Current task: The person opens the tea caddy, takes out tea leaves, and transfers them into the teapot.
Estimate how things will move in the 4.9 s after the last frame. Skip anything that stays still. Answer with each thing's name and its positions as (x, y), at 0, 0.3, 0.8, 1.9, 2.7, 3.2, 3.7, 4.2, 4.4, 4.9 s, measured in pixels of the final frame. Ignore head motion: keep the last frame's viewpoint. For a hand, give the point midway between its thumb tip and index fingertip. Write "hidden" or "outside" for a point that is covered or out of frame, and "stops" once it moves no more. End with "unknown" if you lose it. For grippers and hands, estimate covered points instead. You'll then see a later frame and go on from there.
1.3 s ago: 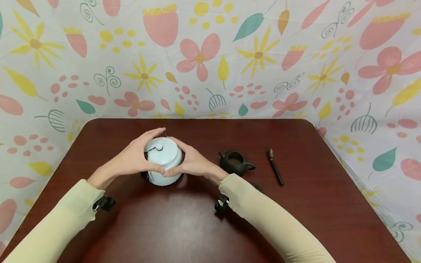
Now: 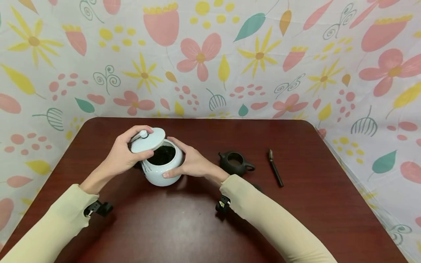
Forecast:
white tea caddy lid with tassel: (147, 140) (137, 139) (123, 142) (120, 153) stops
left hand: (160, 142) (150, 140) (136, 141) (131, 153) (130, 153) (128, 149) (143, 149) (157, 155) (158, 156) (160, 156)

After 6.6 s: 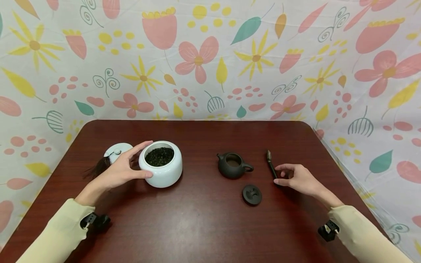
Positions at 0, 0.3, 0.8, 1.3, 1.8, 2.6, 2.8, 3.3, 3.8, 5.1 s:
dark long-handled tea scoop: (272, 168) (272, 168) (270, 168) (267, 168) (268, 167) (270, 168) (271, 166) (272, 162) (270, 156) (230, 139)
right hand: (282, 175) (281, 175) (282, 175) (283, 177) (285, 174) (288, 169) (288, 166) (288, 157) (286, 148) (250, 128)

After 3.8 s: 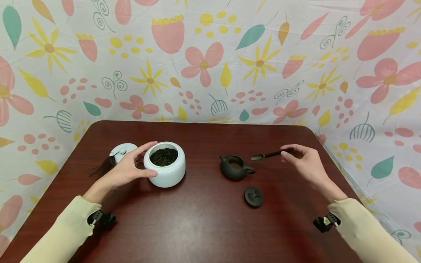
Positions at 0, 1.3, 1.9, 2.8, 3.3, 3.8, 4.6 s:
dark long-handled tea scoop: (272, 154) (235, 137) (216, 133) (184, 140) (177, 142) (174, 141) (171, 144)
right hand: (288, 151) (253, 130) (232, 127) (197, 133) (188, 135) (185, 134) (178, 140)

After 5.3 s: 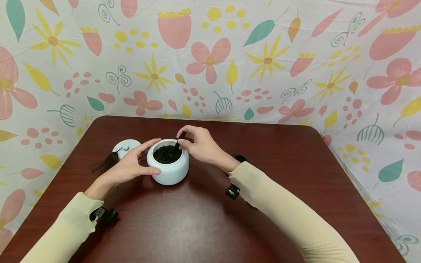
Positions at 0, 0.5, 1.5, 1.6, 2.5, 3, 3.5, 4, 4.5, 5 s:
dark long-handled tea scoop: (178, 144) (175, 145) (182, 144) (183, 143) (218, 139) (252, 148) (262, 151) (260, 150) (258, 150) (236, 139)
right hand: (185, 140) (182, 142) (197, 135) (199, 135) (236, 131) (270, 142) (279, 145) (275, 145) (271, 146) (253, 133)

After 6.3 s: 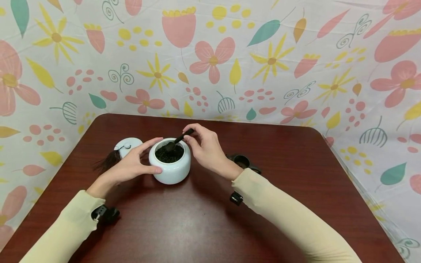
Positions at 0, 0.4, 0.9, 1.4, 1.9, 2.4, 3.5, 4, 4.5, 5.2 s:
dark long-handled tea scoop: (180, 139) (179, 139) (176, 142) (174, 142) (173, 144) (176, 145) (178, 148) (183, 144) (188, 139) (213, 135)
right hand: (191, 135) (190, 136) (186, 138) (183, 140) (182, 142) (184, 141) (189, 142) (197, 137) (205, 132) (232, 128)

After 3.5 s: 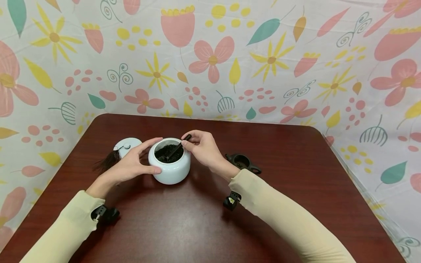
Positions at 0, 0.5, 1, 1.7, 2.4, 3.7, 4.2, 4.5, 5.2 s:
dark long-handled tea scoop: (178, 148) (183, 144) (187, 139) (213, 135) (251, 144) (263, 153) (261, 152) (260, 151) (242, 143)
right hand: (189, 142) (197, 137) (205, 131) (231, 127) (268, 138) (281, 147) (276, 148) (274, 147) (260, 136)

